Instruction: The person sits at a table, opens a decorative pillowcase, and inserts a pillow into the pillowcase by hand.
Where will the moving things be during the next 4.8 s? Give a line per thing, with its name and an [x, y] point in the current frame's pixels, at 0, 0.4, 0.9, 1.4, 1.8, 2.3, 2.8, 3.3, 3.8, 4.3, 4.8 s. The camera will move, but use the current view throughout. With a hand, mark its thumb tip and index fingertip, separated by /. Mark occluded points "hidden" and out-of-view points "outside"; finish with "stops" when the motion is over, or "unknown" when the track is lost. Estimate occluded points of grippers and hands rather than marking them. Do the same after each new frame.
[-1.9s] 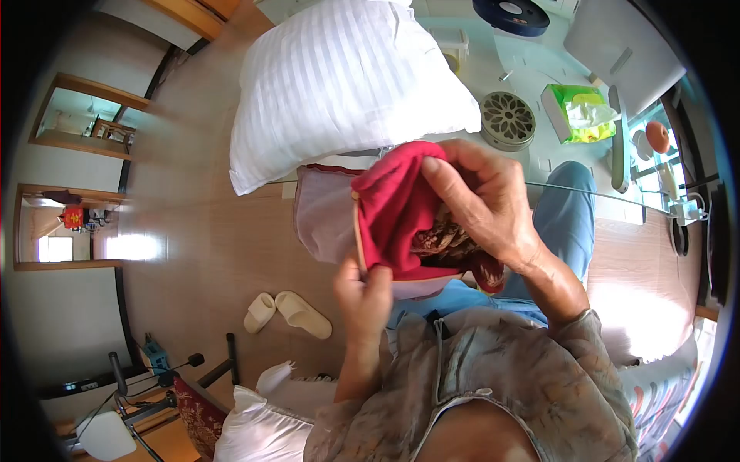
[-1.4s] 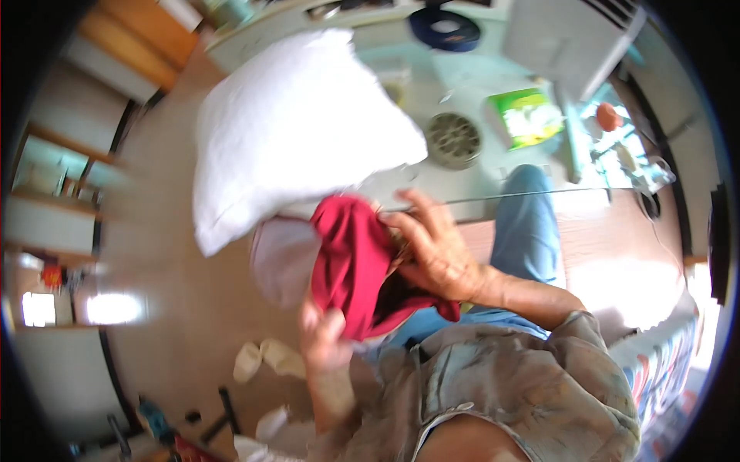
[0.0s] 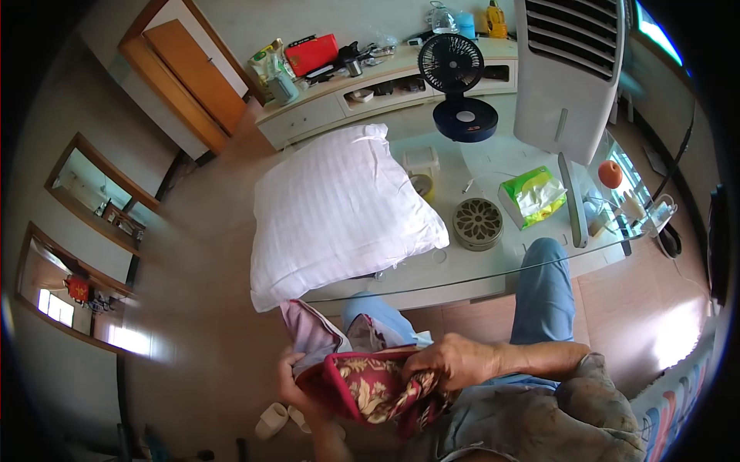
red and gold floral pillowcase: [364, 375] [410, 340] [408, 341] [411, 319] [413, 322] [414, 315] [415, 318] [422, 326] [419, 336] [414, 330] [419, 337]
left hand: [319, 360]/[299, 355] [387, 383]/[382, 364] [391, 375]/[386, 362] [382, 323]/[388, 304] [383, 330]/[382, 303] [431, 324]/[416, 302] [422, 332]/[417, 303] [411, 329]/[414, 310] [393, 356]/[415, 321] [436, 356]/[424, 315] [426, 358]/[425, 310]
right hand: [437, 379]/[406, 372] [440, 286]/[435, 271] [443, 297]/[420, 264] [438, 363]/[428, 350] [457, 335]/[452, 321] [449, 318]/[449, 310] [452, 287]/[443, 312] [440, 305]/[442, 325] [433, 305]/[437, 322] [441, 283]/[444, 299] [430, 300]/[432, 310]

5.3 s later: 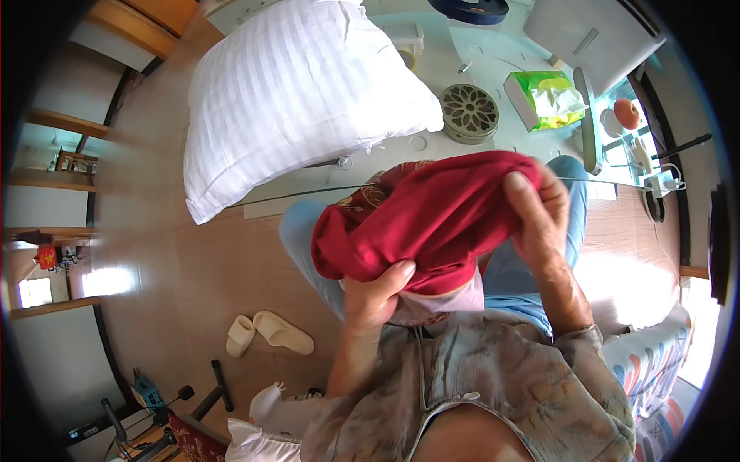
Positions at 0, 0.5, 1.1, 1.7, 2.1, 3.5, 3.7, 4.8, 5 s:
red and gold floral pillowcase: [422, 225] [414, 223] [240, 285] [269, 230] [379, 272] [352, 309] [368, 274] [391, 299] [377, 293]
left hand: [409, 267]/[387, 218] [276, 319]/[282, 258] [323, 354]/[286, 348] [205, 379]/[203, 373] [264, 349]/[264, 341] [191, 354]/[159, 331] [262, 373]/[259, 369] [365, 319]/[369, 288] [350, 317]/[335, 300]
right hand: [508, 177]/[497, 166] [595, 122]/[574, 89] [166, 169]/[183, 169] outside [562, 168]/[539, 157] [586, 187]/[583, 171] [571, 176]/[568, 180] [536, 335]/[544, 341] [528, 296]/[536, 312]

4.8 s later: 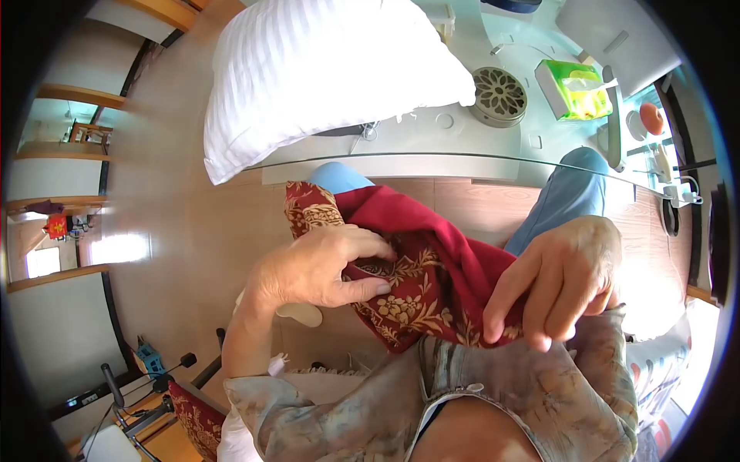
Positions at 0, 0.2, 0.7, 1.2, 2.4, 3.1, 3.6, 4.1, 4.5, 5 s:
red and gold floral pillowcase: [416, 266] [398, 261] [394, 259] [380, 250] [388, 250] [394, 251] [400, 225] [421, 237] [436, 246] [429, 245]
left hand: [385, 287]/[390, 255] [368, 285]/[353, 267] [334, 235]/[314, 230] [290, 249]/[277, 262] [312, 254]/[305, 236] [379, 226]/[376, 215] [395, 259]/[383, 236] [368, 218]/[360, 225] [394, 228]/[384, 222] [394, 246]/[400, 221]
right hand: [564, 314]/[568, 324] [550, 279]/[558, 296] [461, 242]/[459, 216] [435, 186]/[430, 188] [482, 180]/[473, 196] [431, 258]/[418, 216] [449, 213]/[453, 204] [438, 251]/[430, 240] [556, 97]/[598, 75] [558, 111]/[580, 70]

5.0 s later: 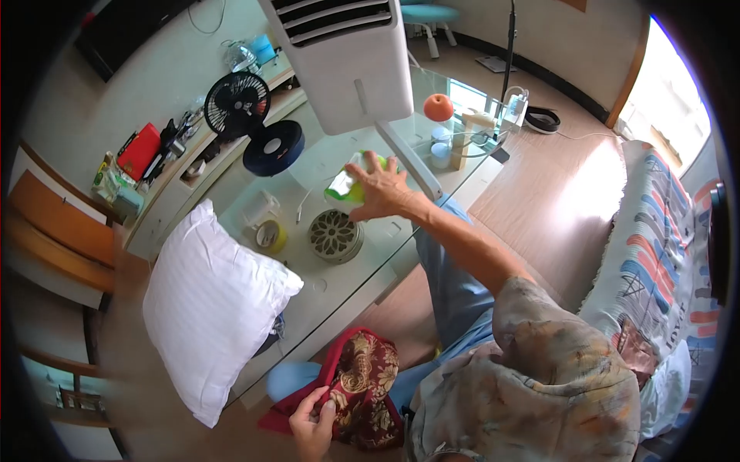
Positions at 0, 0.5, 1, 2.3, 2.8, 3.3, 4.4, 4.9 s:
green tissue pack: [358, 179] [352, 199] [447, 84] [424, 67] stops
long flat grey bar: [409, 159] [409, 159] [409, 159] [412, 152] [471, 78] [440, 86] [447, 85] [447, 85]
white charging cable: [318, 185] [318, 185] [318, 185] [318, 185] [318, 185] [318, 185] [361, 165] [412, 118]
left hand: [330, 405]/[323, 388] [382, 403]/[366, 398] [360, 413]/[359, 411] [369, 405]/[364, 409] [366, 406]/[363, 408] [372, 412]/[368, 413] stops
right hand: [360, 218]/[349, 168] [369, 225]/[340, 188] [450, 103]/[455, 67] [419, 157]/[419, 148] [484, 87]/[478, 73] [459, 89]/[449, 80] [347, 174]/[342, 163] [396, 113]/[398, 111]

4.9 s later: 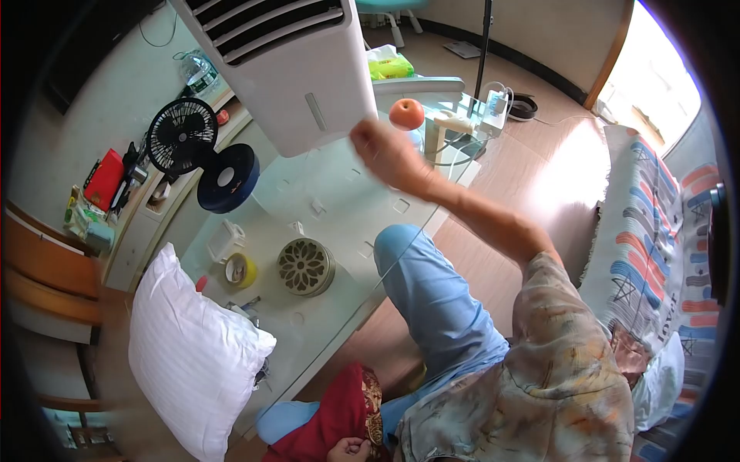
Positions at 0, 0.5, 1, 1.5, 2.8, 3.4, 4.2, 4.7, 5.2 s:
red and gold floral pillowcase: [341, 416] [334, 425] [323, 430] [317, 422] [306, 425] [312, 454] [327, 436] [318, 441] [319, 429]
white charging cable: [376, 141] [470, 82] [496, 170] stops
left hand: [368, 441]/[365, 441] [369, 443]/[361, 445] [358, 446]/[351, 447] [344, 432]/[340, 433] [345, 437]/[336, 440] outside [315, 415]/[312, 414] [303, 399]/[313, 400] [288, 396]/[302, 391]
right hand: [355, 137]/[358, 132] [450, 79]/[450, 80] [361, 202]/[344, 194] [221, 240]/[205, 232] [269, 322]/[262, 320] [356, 385]/[338, 378] [341, 370]/[317, 356] [342, 416]/[316, 416] [347, 395]/[335, 395]

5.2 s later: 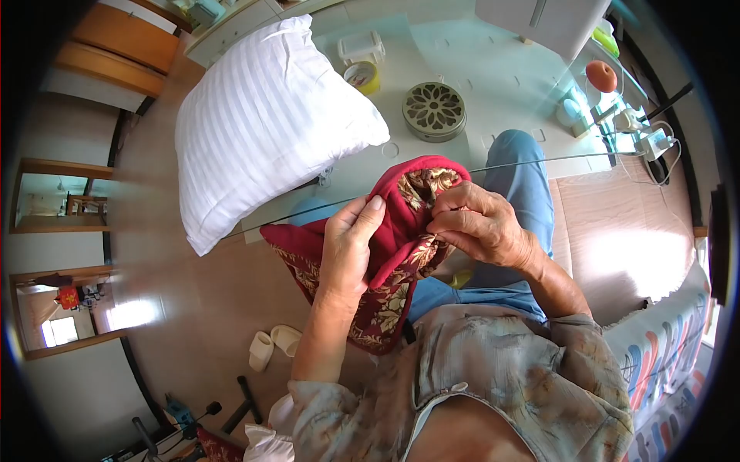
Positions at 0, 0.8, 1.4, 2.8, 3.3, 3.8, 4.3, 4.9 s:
red and gold floral pillowcase: [382, 254] [366, 265] [376, 261] [403, 224] [327, 235] [230, 130] [249, 136] [251, 126]
left hand: [378, 194]/[396, 200] [391, 218]/[390, 218] [395, 221]/[401, 220] [338, 259]/[318, 242] [203, 295]/[184, 284] [49, 157]/[51, 150] [191, 190]/[175, 192] [156, 211]/[169, 193]
right hand: [440, 236]/[436, 225] [421, 216]/[411, 200] [417, 213]/[420, 218] [575, 71]/[554, 102] unknown

